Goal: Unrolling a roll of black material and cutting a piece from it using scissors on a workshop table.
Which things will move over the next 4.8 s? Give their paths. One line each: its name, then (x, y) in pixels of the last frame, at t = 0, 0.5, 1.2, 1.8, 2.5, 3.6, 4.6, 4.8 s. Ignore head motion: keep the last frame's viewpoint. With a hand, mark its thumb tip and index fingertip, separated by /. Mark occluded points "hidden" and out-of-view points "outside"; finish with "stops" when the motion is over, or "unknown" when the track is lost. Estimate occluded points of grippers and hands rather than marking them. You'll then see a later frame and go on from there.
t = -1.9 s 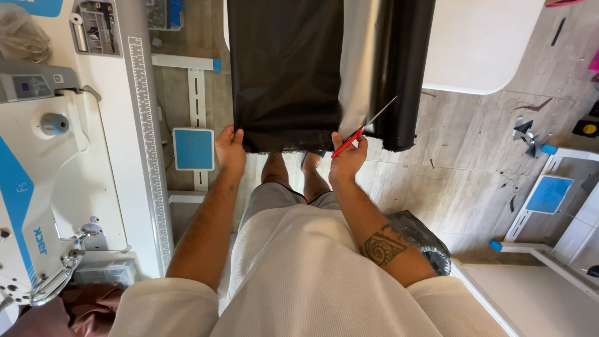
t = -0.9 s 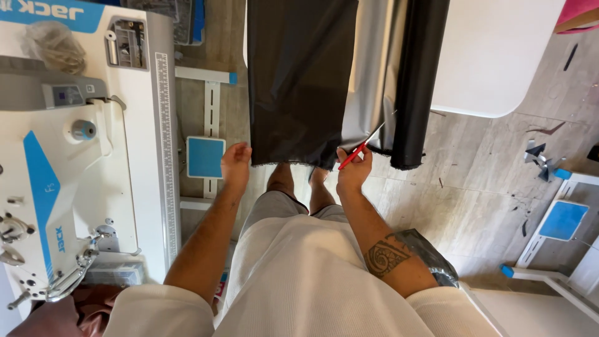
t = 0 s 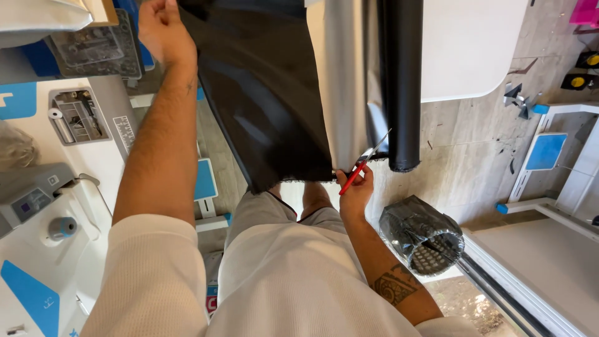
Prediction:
red-handled scissors: (362, 165) (362, 162) (364, 160) (370, 169) (344, 209) (339, 193) (340, 187) (342, 199)
roll of black material with silver backing: (356, 88) (351, 86) (354, 92) (354, 88) (352, 102) (357, 111) (356, 104) (357, 104)
left hand: (169, 2)/(169, 7) (247, 149)/(212, 127) (280, 196)/(276, 196) (327, 172)/(320, 175) (324, 172)/(320, 178) (325, 175)/(321, 182) (322, 177)/(319, 183) (321, 178)/(319, 187)
right hand: (338, 171)/(356, 164) (338, 171)/(357, 161) (340, 171)/(358, 159) (348, 183)/(363, 171) (334, 223)/(335, 224) (331, 207)/(332, 208) (334, 202)/(335, 204) (335, 213)/(338, 214)

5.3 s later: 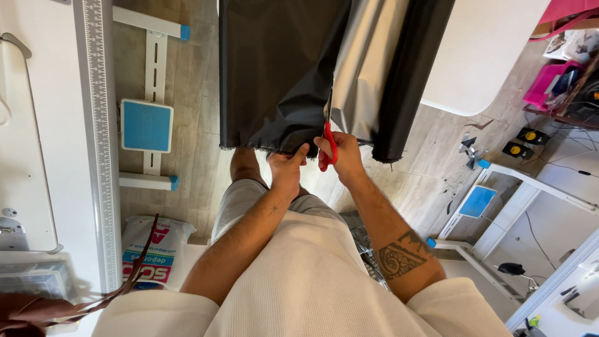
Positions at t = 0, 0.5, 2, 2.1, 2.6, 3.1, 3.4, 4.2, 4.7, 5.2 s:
red-handled scissors: (328, 129) (328, 129) (340, 81) (338, 80) (345, 59) (350, 35) (349, 31) outside outside outside
roll of black material with silver backing: (370, 77) (372, 71) (383, 49) (382, 48) (385, 41) (391, 30) (393, 25) outside outside outside
left hand: (308, 145)/(302, 150) (306, 145)/(300, 148) (304, 147)/(292, 151) (303, 147)/(291, 151) (299, 148)/(284, 147) (302, 146)/(281, 143) (301, 147)/(279, 145) (310, 149)/(301, 162) stops
right hand: (315, 140)/(318, 147) (315, 141)/(317, 147) (325, 93)/(328, 103) (325, 92)/(329, 102) (329, 75)/(333, 85) (333, 53)/(337, 65) (333, 47)/(338, 61) (380, 25)/(391, 30) outside outside

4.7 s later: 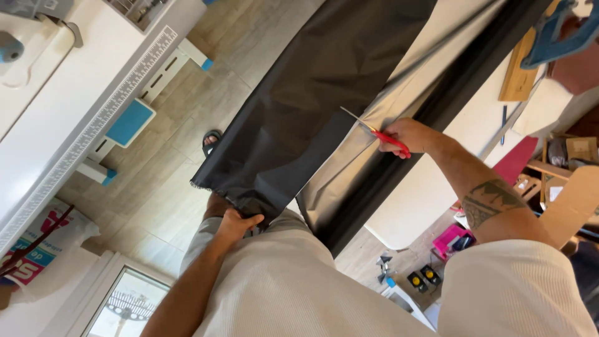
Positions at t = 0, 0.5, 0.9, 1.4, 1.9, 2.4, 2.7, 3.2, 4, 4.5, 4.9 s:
red-handled scissors: (379, 134) (376, 134) (367, 127) (354, 118) (342, 110) (326, 99) (317, 89) (323, 83) (314, 195) (452, 254) (451, 216)
roll of black material with silver backing: (402, 103) (405, 100) (402, 96) (407, 94) (410, 91) (414, 90) (416, 84) (410, 126) stops
rectangular piece of black material: hidden hidden hidden hidden hidden hidden hidden (252, 135) (277, 179) (402, 265) (433, 234)
left hand: (263, 218)/(254, 228) (265, 218)/(254, 227) (264, 219)/(253, 226) (262, 222)/(253, 230) (261, 223)/(250, 232) (262, 223)/(251, 231) (263, 221)/(252, 228) (263, 219)/(255, 230) (273, 261)/(270, 259) (342, 277)/(342, 267) (417, 242)/(419, 233)
right hand: (381, 151)/(385, 150) (383, 151)/(387, 150) (373, 147)/(375, 144) (363, 137)/(369, 136) (350, 130)/(352, 128) (329, 119)/(332, 117) (321, 109)/(324, 108) (320, 107)/(325, 103) (297, 215)/(311, 197) (444, 273)/(449, 253) (446, 235)/(449, 217)

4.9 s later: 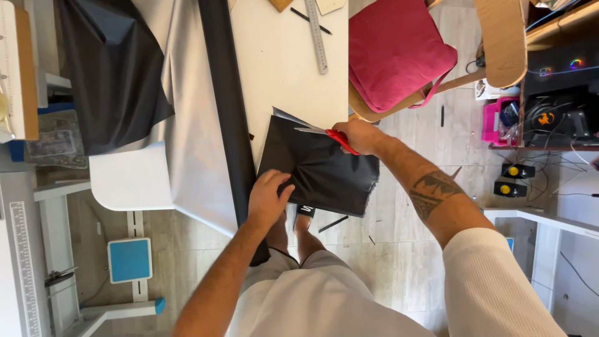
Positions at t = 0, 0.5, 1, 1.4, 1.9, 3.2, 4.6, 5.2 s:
red-handled scissors: (332, 134) (333, 103) (375, 138) (385, 125) (386, 136) (382, 121) (381, 126) (381, 133)
rectangular piece of black material: (318, 167) (320, 143) (318, 138) (324, 146) (318, 152) (317, 143) (317, 152) (315, 148)
left hand: (293, 189)/(289, 179) (294, 137)/(293, 109) (294, 130)/(290, 101) (315, 121)/(315, 105) (314, 123)/(315, 117) (306, 116)/(313, 105) (305, 120)/(314, 112) (309, 117)/(318, 104)
right hand: (344, 154)/(334, 136) (343, 120)/(337, 103) (372, 133)/(370, 143) (376, 139)/(380, 139) (370, 150)/(378, 142) (365, 137)/(374, 127) (363, 142)/(373, 133) (362, 146)/(372, 138)

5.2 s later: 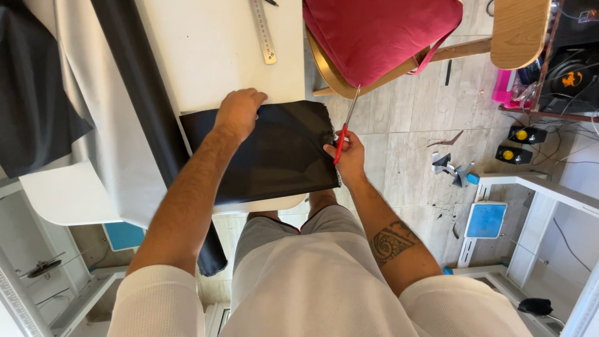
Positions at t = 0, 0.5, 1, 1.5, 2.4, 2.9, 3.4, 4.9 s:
red-handled scissors: (345, 128) (356, 120) (375, 170) (360, 172) (352, 172) (345, 172) (335, 174) (302, 179)
rectangular piece of black material: (264, 152) (266, 139) (262, 126) (262, 126) (260, 123) (261, 123) (262, 122) (263, 117)
left hand: (255, 115)/(264, 97) (321, 130)/(321, 101) (324, 122)/(324, 91) (322, 124)/(324, 90) stops
right hand: (321, 145)/(335, 133) (335, 136)/(348, 125) (382, 177)/(379, 161) (375, 171)/(367, 160) (362, 171)/(365, 162) (361, 171)/(362, 165) (350, 175)/(352, 169) (307, 179)/(311, 181)

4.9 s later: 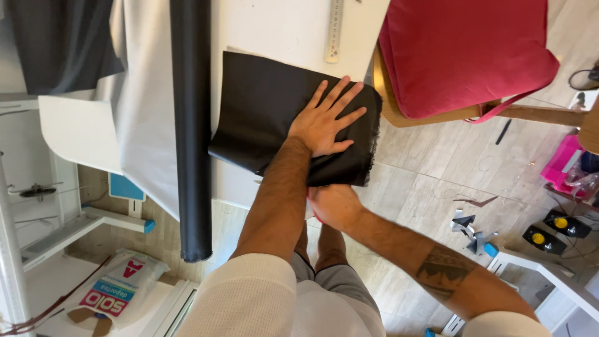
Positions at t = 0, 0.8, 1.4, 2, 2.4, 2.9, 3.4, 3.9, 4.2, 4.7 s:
red-handled scissors: (310, 197) (190, 276) (371, 279) (358, 297) (367, 297) (379, 297) (286, 302) (170, 302) (98, 223) (107, 170)
roll of black material with silver backing: (183, 112) (183, 112) (183, 112) (183, 112) (183, 112) (183, 112) (183, 112) (183, 112) (115, 52) (155, 67)
rectangular piece of black material: (292, 117) (282, 119) (279, 143) (270, 94) (268, 80) (263, 93) stops
left hand: (351, 142)/(367, 108) (352, 143)/(365, 110) (344, 131)/(330, 90) (255, 39)/(209, 35) (275, 141)/(253, 94) (195, 265)/(166, 241) (147, 281)/(124, 252) (39, 222)/(24, 192) (2, 193)/outside (18, 72)/outside
right hand: (315, 199)/(319, 202) (226, 262)/(228, 259) (369, 291)/(379, 292) (342, 303)/(349, 307) unknown

